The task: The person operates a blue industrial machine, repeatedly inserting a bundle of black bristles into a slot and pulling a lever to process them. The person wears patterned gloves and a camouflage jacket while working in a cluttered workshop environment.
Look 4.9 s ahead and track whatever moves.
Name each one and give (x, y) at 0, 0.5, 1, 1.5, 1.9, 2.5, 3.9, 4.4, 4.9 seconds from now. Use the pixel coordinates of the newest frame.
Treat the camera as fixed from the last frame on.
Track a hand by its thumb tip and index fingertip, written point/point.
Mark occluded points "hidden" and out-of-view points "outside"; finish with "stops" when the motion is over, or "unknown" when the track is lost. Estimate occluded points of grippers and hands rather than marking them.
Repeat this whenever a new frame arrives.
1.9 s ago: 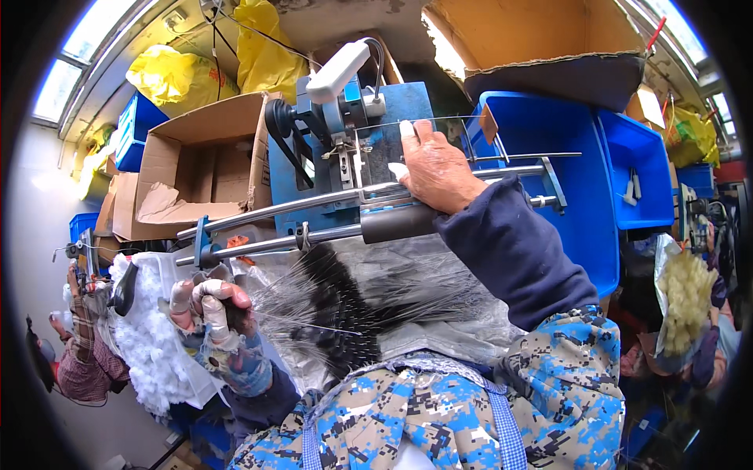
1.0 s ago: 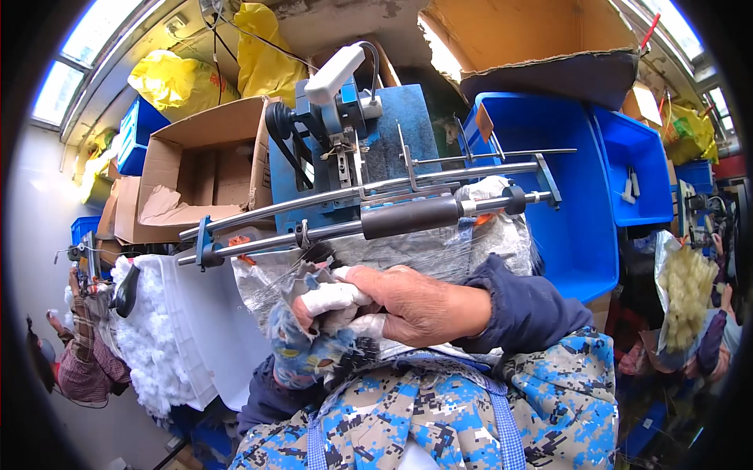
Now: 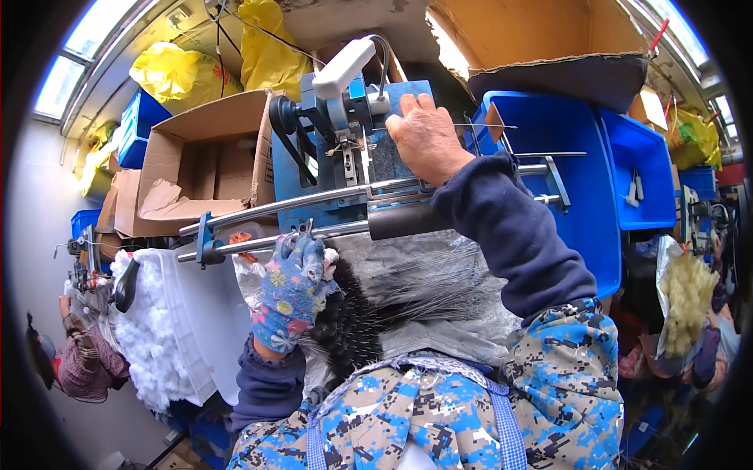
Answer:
sliding metal carriage with black handle: (416, 214) (416, 214) (416, 214) (417, 215) (418, 214) (381, 219) (416, 215) stops
bundle of black-tipped wire brushes: (311, 273) (292, 297) (299, 290) (294, 291) (307, 284) (300, 291) (311, 280) (301, 291) (304, 281)
thin wire brush: (449, 125) (438, 123) (439, 124) (430, 119) (433, 117) (400, 121) hidden hidden hidden
left hand: (327, 281)/(330, 253) (298, 296)/(297, 279) (308, 298)/(307, 277) (306, 295)/(307, 280) (321, 295)/(320, 280) (313, 297)/(313, 286) (326, 304)/(324, 295) (310, 304)/(306, 286) (318, 299)/(315, 278)
right hand: (401, 134)/(399, 130) (389, 134)/(387, 129) (390, 136)/(386, 131) (396, 135)/(398, 122) (404, 165)/(416, 125) (369, 173)/(384, 127) (355, 277)/(341, 269) (398, 132)/(393, 123) (392, 133)/(390, 128)

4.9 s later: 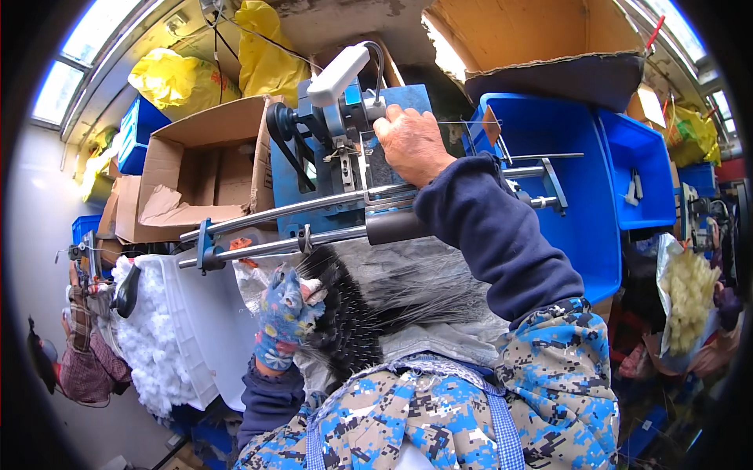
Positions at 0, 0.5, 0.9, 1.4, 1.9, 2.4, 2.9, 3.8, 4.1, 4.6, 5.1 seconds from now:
bundle of black-tipped wire brushes: (304, 286) (314, 279) (316, 278) (316, 277) (316, 277) (314, 281) (316, 281) (314, 280) (305, 286) (313, 269) (304, 287)
thin wire brush: (435, 123) (434, 125) (433, 124) (433, 125) (432, 124) (425, 124) (417, 123) (425, 122) (430, 140) hidden hidden
left hand: (318, 303)/(314, 282) (326, 307)/(312, 279) (329, 305)/(324, 288) (332, 305)/(331, 289) (334, 300)/(335, 289) (328, 307)/(325, 290) (333, 303)/(331, 289) (320, 302)/(322, 282) (310, 303)/(311, 284) (339, 308)/(334, 294) (311, 296)/(306, 275)
right hand: (389, 137)/(386, 132) (386, 136)/(382, 132) (386, 137)/(383, 132) (386, 137)/(382, 133) (383, 136)/(379, 132) (397, 152)/(405, 126) (388, 169)/(402, 129) (429, 134)/(431, 115) (455, 154)/(452, 155) (339, 307)/(330, 292) (400, 131)/(398, 127)

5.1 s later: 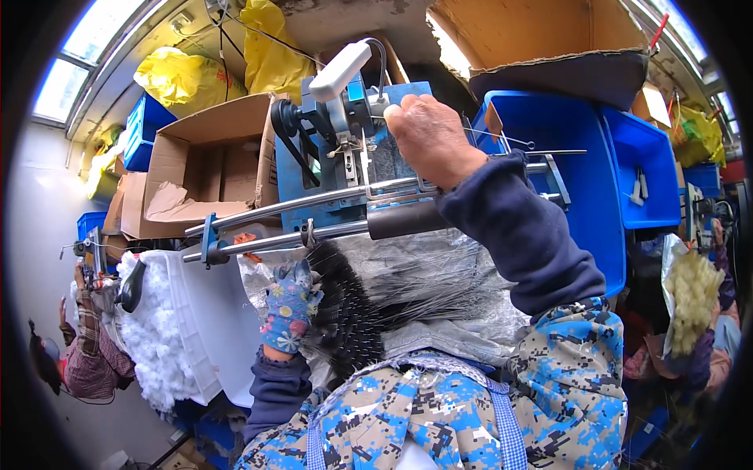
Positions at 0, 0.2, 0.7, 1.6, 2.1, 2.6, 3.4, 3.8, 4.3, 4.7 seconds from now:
sliding metal carriage with black handle: (416, 214) (416, 214) (416, 214) (415, 216) (395, 217) (411, 215) stops
thin wire brush: (461, 128) (439, 116) (436, 119) (429, 119) (413, 120) (425, 119) hidden hidden hidden hidden
thin wire brush: hidden hidden hidden hidden hidden hidden hidden hidden (453, 107) (437, 118)
left hand: (315, 291)/(310, 270) (313, 296)/(305, 271) (314, 297)/(308, 274) (325, 296)/(323, 279) (331, 300)/(318, 272) (326, 302)/(315, 274) (314, 300)/(303, 277) (333, 304)/(325, 289) (318, 295)/(313, 274) (318, 289)/(320, 275)
right hand: (405, 127)/(403, 123) (391, 130)/(390, 126) (386, 133)/(388, 132) (403, 159)/(412, 124) (380, 169)/(395, 128) (399, 168)/(409, 132) (467, 253)/(456, 249) (339, 282)/(326, 279) (401, 125)/(396, 120) (391, 133)/(388, 129)

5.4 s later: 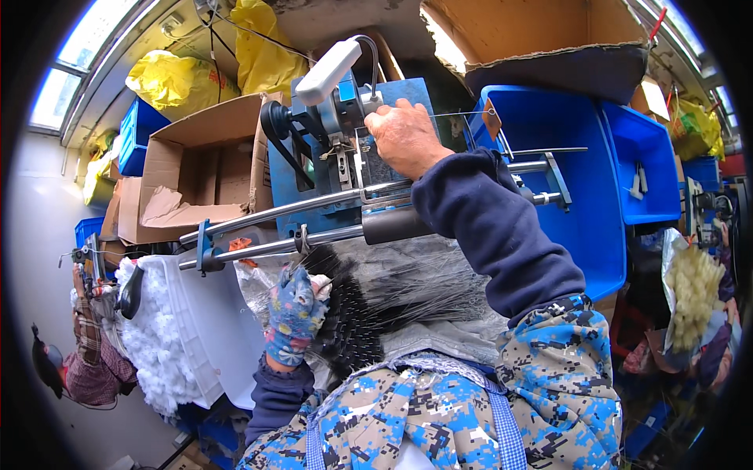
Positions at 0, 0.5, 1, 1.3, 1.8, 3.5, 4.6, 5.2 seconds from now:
sliding metal carriage with black handle: (413, 219) (411, 219) (404, 218) (354, 225) (413, 215) stops
bundle of black-tipped wire brushes: (315, 273) (309, 281) (317, 279) (312, 280) (312, 279) (300, 297) (303, 297) (311, 286)
thin wire brush: (431, 115) (424, 117) (417, 116) (378, 122) (420, 116) hidden hidden hidden
left hand: (326, 288)/(326, 278) (322, 293)/(321, 283) (328, 293)/(329, 284) (323, 296)/(323, 286) (323, 295)/(323, 280) (311, 308)/(307, 293) (311, 307)/(309, 291) (321, 303)/(319, 286)
right hand: (379, 133)/(376, 129) (403, 164)/(409, 126) (388, 168)/(403, 126) (343, 177)/(359, 132) (422, 137)/(425, 108) (386, 130)/(384, 126) (384, 131)/(378, 126) (379, 132)/(374, 128)

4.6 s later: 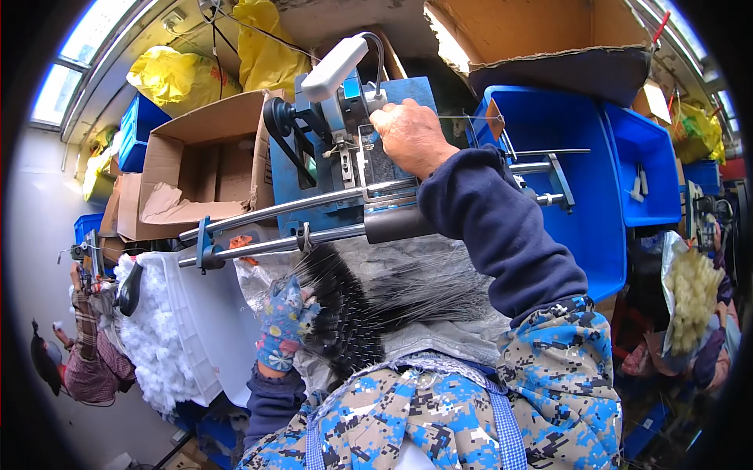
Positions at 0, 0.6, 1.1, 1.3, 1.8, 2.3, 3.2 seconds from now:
bundle of black-tipped wire brushes: (304, 296) (311, 286) (313, 284) (313, 283) (319, 279) (312, 287) (313, 283)
thin wire brush: (438, 116) (432, 116) (434, 117) (435, 117) (430, 114) (428, 116) (422, 117)
left hand: (311, 306)/(310, 290) (322, 302)/(320, 286) (321, 307)/(321, 285) (321, 305)/(319, 284) (330, 309)/(328, 287) (316, 304)/(316, 290) (323, 307)/(319, 287)
right hand: (387, 130)/(380, 124) (381, 130)/(376, 127) (385, 132)/(382, 127) (385, 133)/(383, 127) (381, 130)/(379, 125) (401, 164)/(413, 126) (424, 140)/(428, 116)

